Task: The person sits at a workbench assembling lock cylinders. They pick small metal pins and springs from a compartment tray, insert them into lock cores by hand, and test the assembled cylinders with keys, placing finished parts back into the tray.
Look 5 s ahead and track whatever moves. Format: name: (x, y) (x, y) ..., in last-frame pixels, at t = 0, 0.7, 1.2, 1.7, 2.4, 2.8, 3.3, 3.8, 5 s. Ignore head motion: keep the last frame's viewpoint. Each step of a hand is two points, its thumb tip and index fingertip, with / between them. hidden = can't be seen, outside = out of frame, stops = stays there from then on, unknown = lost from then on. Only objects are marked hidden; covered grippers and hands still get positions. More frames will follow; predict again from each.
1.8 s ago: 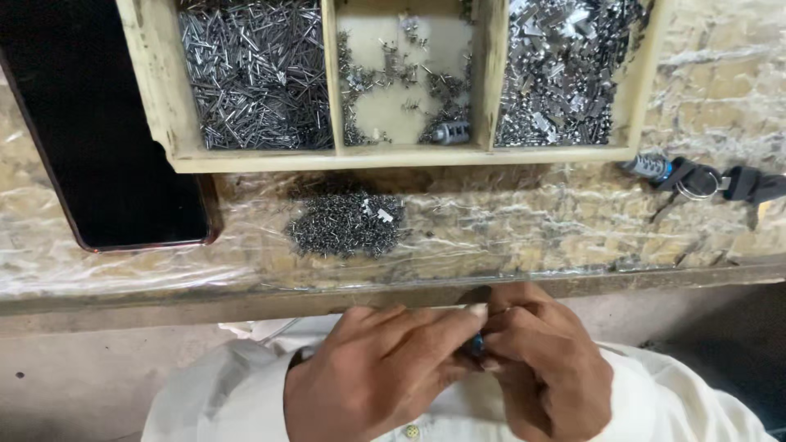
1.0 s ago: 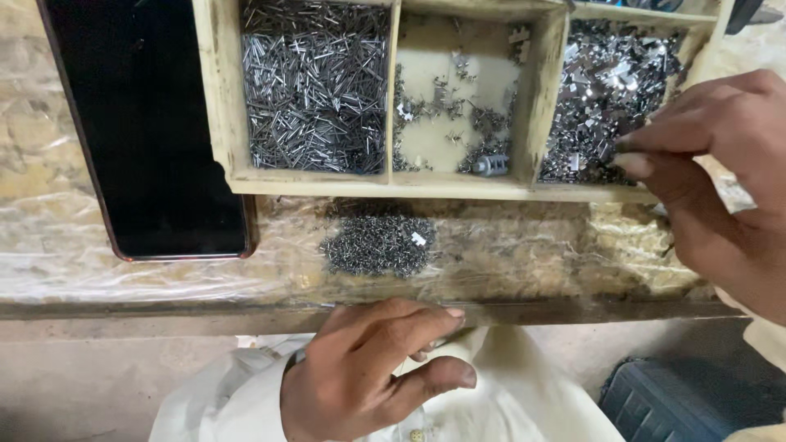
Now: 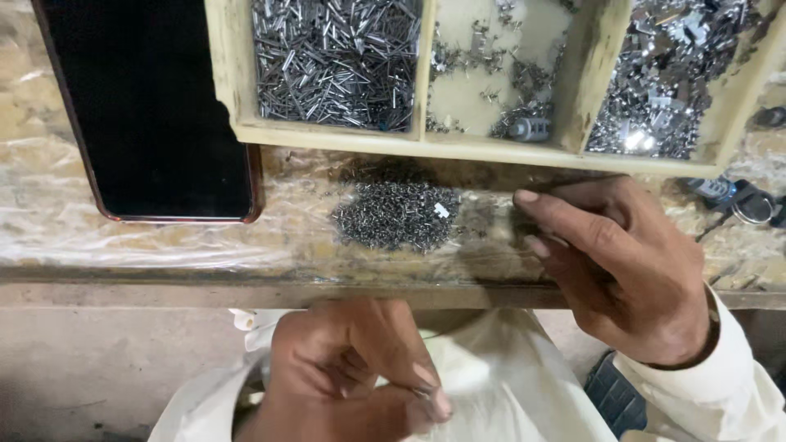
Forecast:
small metal lock plate: (425, 394) (461, 374) (451, 354) (503, 349) (519, 367) (523, 358) (465, 329) (482, 322) (514, 363)
left hand: (444, 387)/(407, 376) (452, 368)/(463, 358) (431, 359)/(435, 340) (495, 359)/(490, 339) (492, 376)/(492, 370) (508, 383)/(504, 367) (457, 355)/(453, 334) (461, 351)/(465, 330) (492, 377)/(486, 365)
right hand: (544, 240)/(533, 196) (522, 260)/(532, 259) (516, 249)/(528, 252) (519, 352)/(537, 340) (524, 352)/(539, 344) (508, 334)/(519, 325) (481, 140)/(451, 112) (416, 84)/(395, 65) (520, 350)/(542, 364)

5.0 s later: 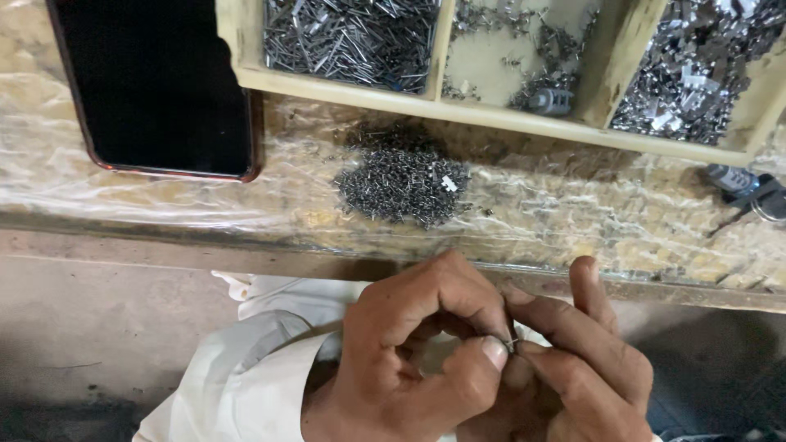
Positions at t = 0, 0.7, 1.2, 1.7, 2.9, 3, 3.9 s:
small metal lock plate: (505, 344) (494, 320) (474, 308) (470, 302) (487, 355) (484, 346) hidden
thin metal pin: (515, 341) (504, 316) (490, 307) (478, 298) hidden hidden hidden
grey lock core: hidden hidden hidden hidden (502, 353) (500, 347) (524, 340)
left hand: (482, 356)/(477, 344) (470, 335)/(472, 318) (452, 320)/(460, 306) (455, 313)/(463, 300) (474, 378)/(449, 372) (463, 378)/(434, 372) (507, 348)/(484, 340)
right hand: (510, 333)/(531, 348) (498, 319)/(511, 307) outside unknown

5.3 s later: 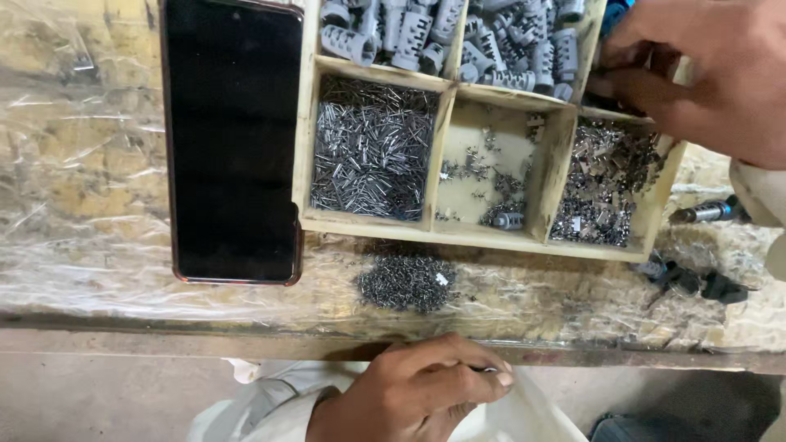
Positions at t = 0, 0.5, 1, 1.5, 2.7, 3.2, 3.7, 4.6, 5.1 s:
grey lock core: (491, 370) (486, 365) (484, 383) (467, 420) (450, 375) (464, 380) hidden hidden hidden
blue lock cap: hidden (528, 374) (497, 381) (469, 419) (459, 373) (471, 381) hidden hidden hidden
black keys with blue-capped lock cylinder: (717, 212) (717, 212) (717, 212) (717, 212) (549, 338) (556, 344) hidden hidden hidden
small metal lock plate: hidden hidden hidden hidden hidden hidden hidden (612, 205) (528, 288)
left hand: (481, 400)/(496, 393) (472, 390)/(459, 390) (467, 388)/(468, 378) (466, 416)/(454, 329) (456, 394)/(458, 359) (466, 401)/(462, 357) outside/(429, 286) outside/(451, 337) (497, 424)/(484, 362)
right hand: (616, 87)/(613, 70) (548, 375)/(539, 347) (498, 390)/(515, 361) (476, 414)/(492, 422) (539, 367)/(527, 339) (545, 375)/(529, 325) unknown

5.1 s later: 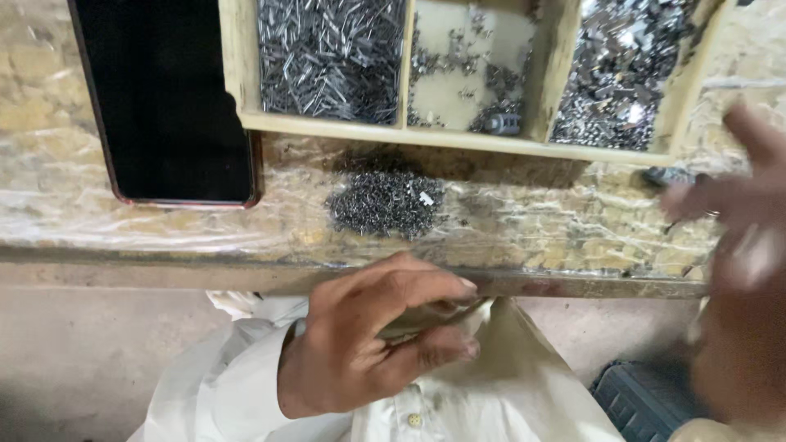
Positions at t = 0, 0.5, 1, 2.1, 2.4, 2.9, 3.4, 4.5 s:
small metal lock plate: (533, 217) (421, 322) (439, 399) (441, 329) (431, 330) (442, 323) (482, 334) (430, 300)
left hand: (491, 358)/(480, 295) (430, 335)/(431, 331) (425, 378)/(431, 374) (421, 336)/(429, 320) (414, 334)/(424, 320) (422, 325)/(431, 316) (465, 351)/(464, 335) (426, 303)/(421, 287)
right hand: (648, 202)/(628, 193) (517, 327)/(536, 286) (517, 269)/(538, 243) (542, 243)/(526, 218) (563, 248)/(578, 237) (524, 248)/(532, 243) (501, 341)/(504, 340) (441, 133)/(405, 92)

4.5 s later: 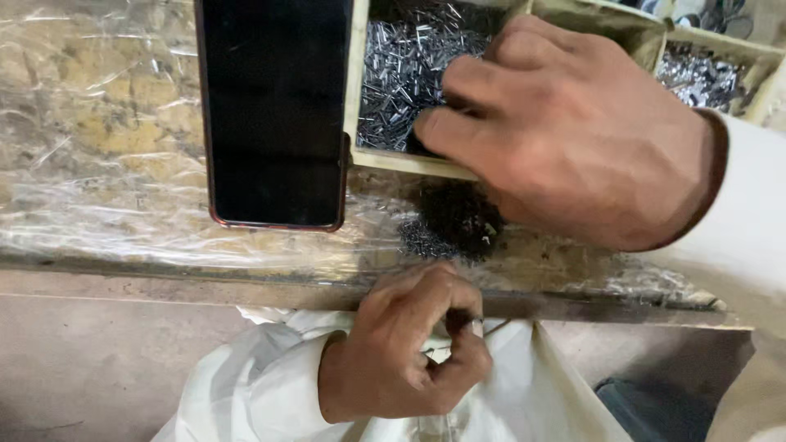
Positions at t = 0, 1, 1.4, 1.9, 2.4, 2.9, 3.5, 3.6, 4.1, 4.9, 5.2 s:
small metal lock plate: (479, 323) (488, 305) (486, 304) (511, 332) (538, 342) (529, 357) (534, 346) (527, 346) (511, 318) (513, 314) (509, 303)
left hand: (474, 325)/(472, 310) (475, 314)/(474, 299) (473, 313)/(473, 300) (502, 332)/(502, 326) (525, 343)/(526, 334) (520, 355)/(516, 347) (516, 354)/(517, 339) (508, 355)/(510, 340) (495, 331)/(495, 315) (503, 320)/(502, 308) (487, 317)/(491, 301)
right hand: (495, 167)/(467, 128) (488, 97)/(486, 94) (500, 118)/(501, 119) (549, 330)/(576, 326) (561, 358)/(570, 359) (544, 351)/(558, 364) (557, 324)/(574, 316) (602, 314)/(625, 311) (522, 184)/(497, 141) (487, 111)/(482, 106) (523, 108)/(515, 96)

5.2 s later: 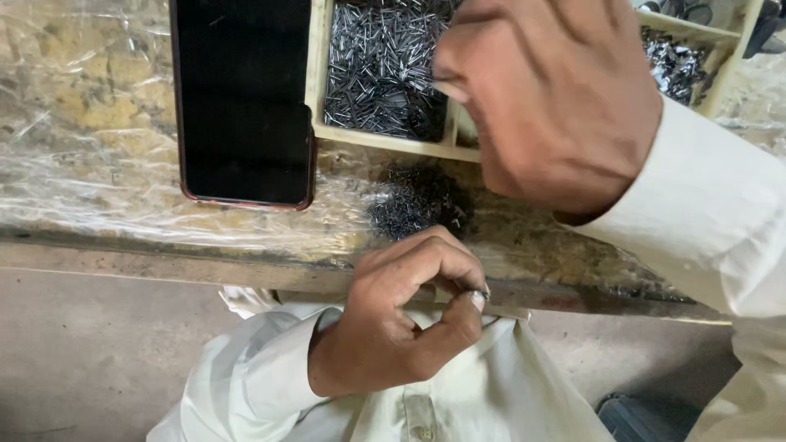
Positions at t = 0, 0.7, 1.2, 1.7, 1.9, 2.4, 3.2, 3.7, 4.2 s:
small metal lock plate: (484, 293) (523, 330) (512, 348) (510, 340) (508, 338) (491, 320) (495, 365) (501, 377) hidden
thin metal pin: (440, 81) (527, 330) (519, 347) (514, 337) (512, 335) hidden hidden hidden hidden
grey lock core: hidden hidden hidden hidden hidden hidden (512, 367) (521, 405) (518, 382)
left hand: (462, 308)/(466, 292) (510, 340)/(506, 325) (509, 346)/(505, 335) (492, 347)/(493, 333) (492, 340)/(494, 327) (473, 334)/(477, 319) (484, 360)/(483, 360) (482, 396)/(459, 392) (497, 388)/(475, 381)
right hand: (491, 96)/(479, 82) (528, 327)/(540, 332) (507, 345)/(532, 353) (514, 339)/(539, 331) (547, 300)/(562, 300) (594, 22)/outside (509, 366)/(520, 330) (520, 407)/(514, 373) (541, 404)/(526, 354)

